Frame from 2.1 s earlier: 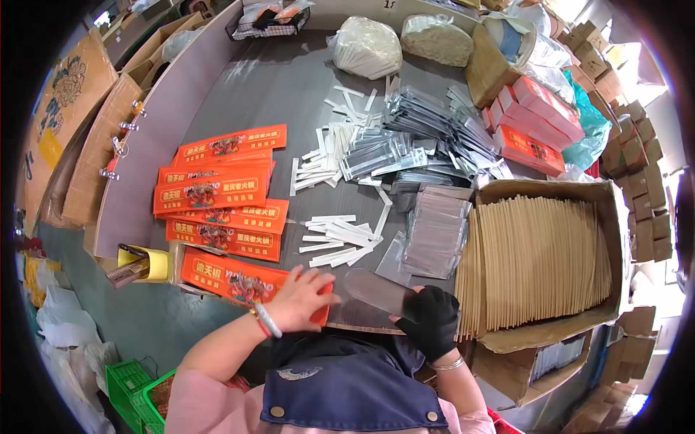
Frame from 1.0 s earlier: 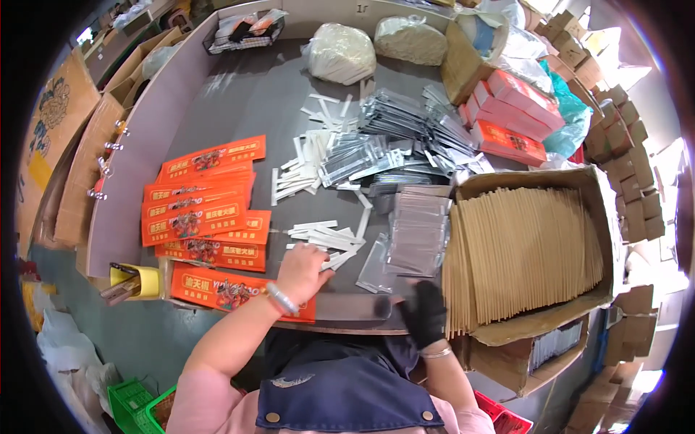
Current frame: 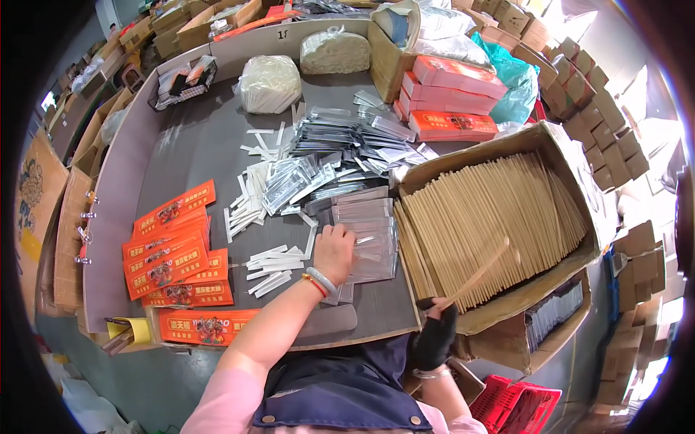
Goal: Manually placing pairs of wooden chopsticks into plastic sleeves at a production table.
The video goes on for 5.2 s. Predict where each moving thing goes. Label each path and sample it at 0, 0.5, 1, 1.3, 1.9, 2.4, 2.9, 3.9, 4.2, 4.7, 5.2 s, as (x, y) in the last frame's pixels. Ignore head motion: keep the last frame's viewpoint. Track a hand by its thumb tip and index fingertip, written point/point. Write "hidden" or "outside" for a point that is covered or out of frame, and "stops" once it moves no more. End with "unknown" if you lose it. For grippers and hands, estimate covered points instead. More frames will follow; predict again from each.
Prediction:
flat metal guide blade: (326, 320) (326, 320) (338, 313) (326, 319) (320, 327) (316, 320) stops
orange printed sleeve: (219, 327) (220, 326) (237, 325) (221, 323) (159, 261) stops
orange printed sleeve: hidden hidden hidden hidden (220, 327) (217, 327) (217, 327) (218, 325) (229, 327) (235, 326) (226, 328)
pair of wooden chopsticks: (474, 277) (343, 306) (325, 314) hidden hidden hidden hidden hidden hidden hidden hidden
pair of wooden chopsticks: hidden hidden hidden hidden hidden hidden (406, 278) (340, 326) (318, 318) (325, 314) (310, 313)
white toothpick packet: (358, 241) (312, 323) hidden hidden hidden hidden hidden hidden hidden hidden hidden
clear plastic packet: (364, 268) (316, 322) (329, 319) hidden hidden hidden hidden hidden hidden hidden hidden
white toothpick packet: hidden hidden hidden hidden hidden (263, 272) (365, 243) (314, 318) (310, 328) hidden hidden
clear plastic packet: hidden hidden hidden hidden hidden (369, 265) (367, 266) (316, 317) (317, 324) hidden hidden
left hand: (351, 254)/(353, 243) (297, 336)/(290, 312) (309, 336)/(309, 305) (292, 331)/(300, 320) (288, 327)/(256, 295) (269, 283)/(266, 281) (360, 252)/(362, 236) (287, 339)/(282, 309) (303, 343)/(299, 309) (307, 339)/(301, 307) (303, 337)/(296, 306)
right hand: (433, 305)/(431, 304) (392, 320)/(385, 304) (340, 318)/(338, 305) (339, 330)/(340, 303) (343, 339)/(349, 309) (405, 298)/(420, 292) (406, 303)/(414, 300) (381, 326)/(376, 315) (339, 323)/(335, 311) (330, 285)/(332, 278) (318, 321)/(323, 314)

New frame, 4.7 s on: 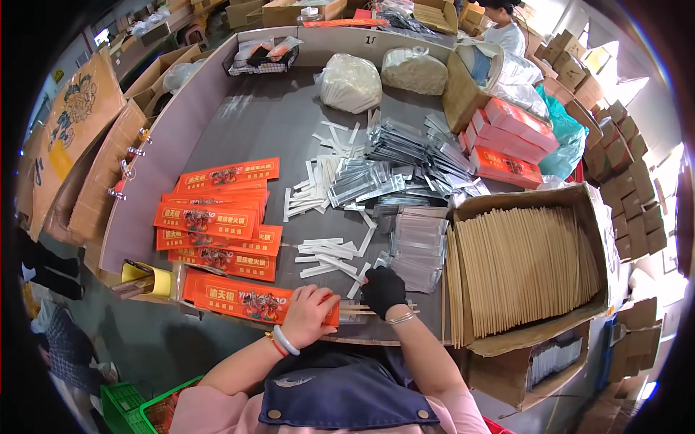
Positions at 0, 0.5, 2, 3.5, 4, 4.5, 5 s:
flat metal guide blade: (359, 312) (359, 312) (363, 312) (393, 305) (377, 294) (360, 323) (353, 321)
orange printed sleeve: (264, 304) (255, 303) (251, 289) (210, 197) stops
pair of wooden chopsticks: (358, 310) (343, 307) hidden hidden hidden hidden hidden
left hand: (333, 331)/(338, 299) (331, 328)/(333, 297) (328, 315)/(338, 310) (348, 209)/(353, 206) (319, 304)/(305, 279) (320, 314)/(296, 278) (334, 286)/(339, 278)
right hand: (365, 285)/(368, 279) (348, 316)/(354, 311) (367, 326)/(369, 303) (310, 326)/(301, 309) (392, 321)/(405, 300) (384, 341)/(391, 313) (433, 314)/(446, 314)

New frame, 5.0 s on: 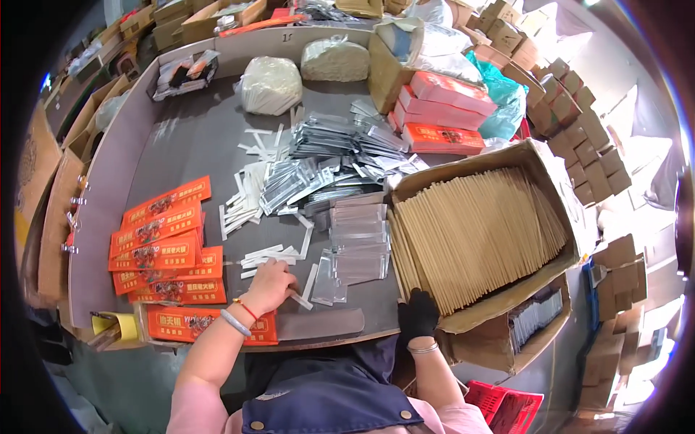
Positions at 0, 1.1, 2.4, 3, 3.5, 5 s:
orange printed sleeve: (210, 325) (210, 325) (222, 327) (202, 311) (153, 235) (153, 235)
pair of wooden chopsticks: (401, 260) (398, 220) (313, 323) hidden hidden hidden
white toothpick packet: (298, 298) (347, 265) hidden hidden hidden hidden
clear plastic packet: hidden hidden hidden hidden (328, 252) (314, 318)
left hand: (291, 293)/(293, 284) (335, 273)/(331, 263) (293, 344)/(289, 310) (276, 316)/(282, 309) (283, 327)/(254, 296) (298, 330)/(297, 308)
right hand: (398, 301)/(411, 298) (390, 276)/(392, 276) (357, 325)/(350, 313) (333, 327)/(339, 295) (338, 337)/(340, 305) (381, 312)/(375, 302)

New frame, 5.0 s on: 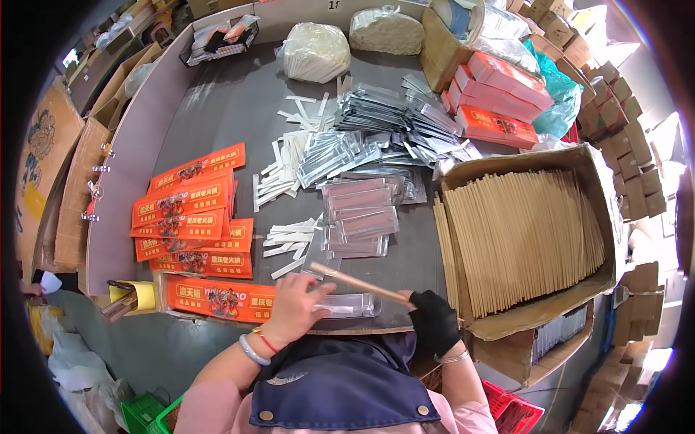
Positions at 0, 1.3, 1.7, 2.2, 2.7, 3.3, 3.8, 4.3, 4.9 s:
flat metal guide blade: (343, 306) (351, 298) (322, 298) (349, 311) (344, 309) (344, 309) (344, 309) (344, 309) (346, 286)
orange printed sleeve: (231, 301) (176, 216) stops
orange printed sleeve: hidden (232, 301) (234, 298) (234, 300) (235, 302) (235, 302) (235, 302) (250, 301) (217, 261)
pair of wooden chopsticks: hidden (445, 262) (445, 262) (445, 262) (445, 262) (429, 252) (398, 265) (344, 299) hidden
clear plastic packet: hidden hidden hidden hidden (366, 224) (370, 224) (357, 295) (343, 303) hidden
left hand: (325, 315)/(328, 291) (307, 307)/(280, 273) (305, 308)/(276, 266) (307, 309)/(286, 297) (294, 286)/(284, 267) (343, 247)/(340, 243) (341, 302)/(335, 289) (320, 324)/(320, 291) (279, 285)/(292, 274)
right hand: (414, 306)/(410, 295) (374, 318)/(385, 288) (334, 317)/(342, 286) (375, 330)/(380, 297) (376, 294)/(394, 274) (435, 287)/(441, 287) (428, 292)/(424, 283) (380, 304)/(379, 295) (370, 311)/(382, 280)

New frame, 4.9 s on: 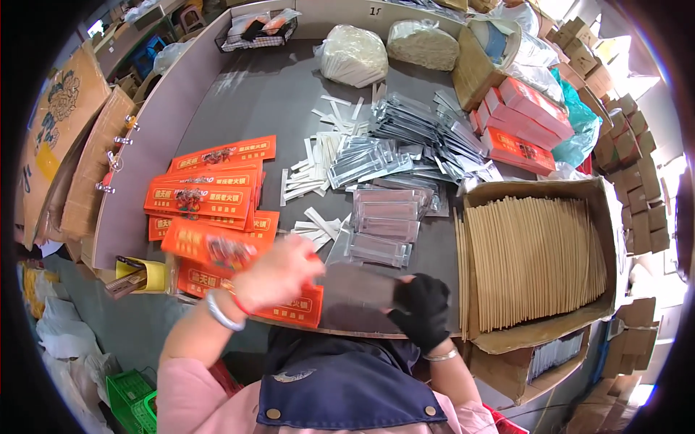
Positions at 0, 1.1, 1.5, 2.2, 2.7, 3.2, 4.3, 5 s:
flat metal guide blade: (367, 288) (367, 298) (367, 298) (367, 298) (367, 298) (367, 298) (371, 282) (347, 310)
orange printed sleeve: (233, 252) (194, 217) (194, 217) (194, 217) (194, 217) (194, 217) hidden hidden
orange printed sleeve: (250, 295) (250, 295) (250, 295) (247, 292) (261, 296) (264, 296) (221, 220) (200, 233)
pair of wooden chopsticks: hidden hidden (485, 274) (383, 295) (361, 303) (359, 306) hidden hidden
clear plastic packet: (379, 251) (379, 251) (379, 251) (354, 306) (359, 302) hidden hidden hidden
white toothpick packet: hidden (320, 233) (345, 244) (345, 306) hidden hidden hidden hidden
left hand: (295, 282)/(310, 272) (313, 235)/(314, 226) (334, 248)/(332, 243) (334, 319)/(335, 295) (331, 320)/(339, 286) (335, 317)/(343, 284) (286, 257)/(287, 248) (318, 297)/(302, 265)
right hand: (381, 315)/(396, 286) (483, 288)/(499, 281) (501, 293)/(510, 290) (427, 318)/(425, 303) (379, 304)/(382, 299) (368, 304)/(376, 294) (387, 314)/(401, 288) (338, 323)/(353, 292)

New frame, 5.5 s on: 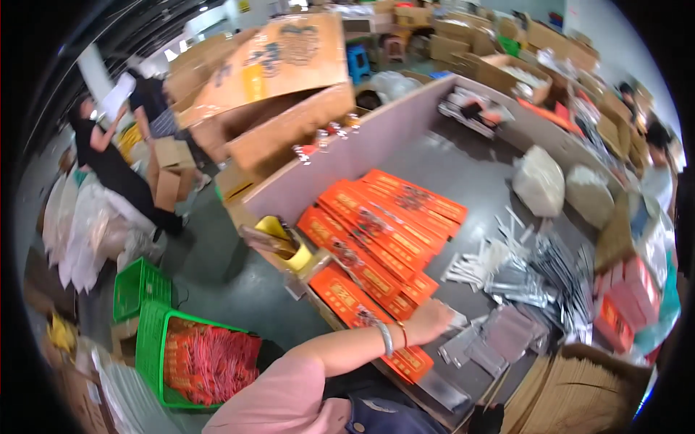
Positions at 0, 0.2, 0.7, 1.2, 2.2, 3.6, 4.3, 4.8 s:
orange printed sleeve: (367, 322) (367, 322) (367, 322) (367, 322) (373, 333) (355, 238) stops
white toothpick packet: hidden hidden hidden hidden hidden hidden (463, 332) (483, 347)
left hand: (438, 320)/(435, 320) (452, 334)/(450, 334) (467, 355)/(477, 342) (451, 374)/(456, 365) (407, 384)/(431, 361) (409, 370)/(411, 330) (453, 332)/(456, 330) (468, 352)/(475, 347)
right hand: (475, 407)/(477, 408) (474, 407)/(479, 408) (496, 405)/(500, 402) (498, 391)/(509, 390) (451, 396)/(458, 391) (428, 405)/(452, 385) (488, 409)/(494, 413) (505, 420)/(508, 416)

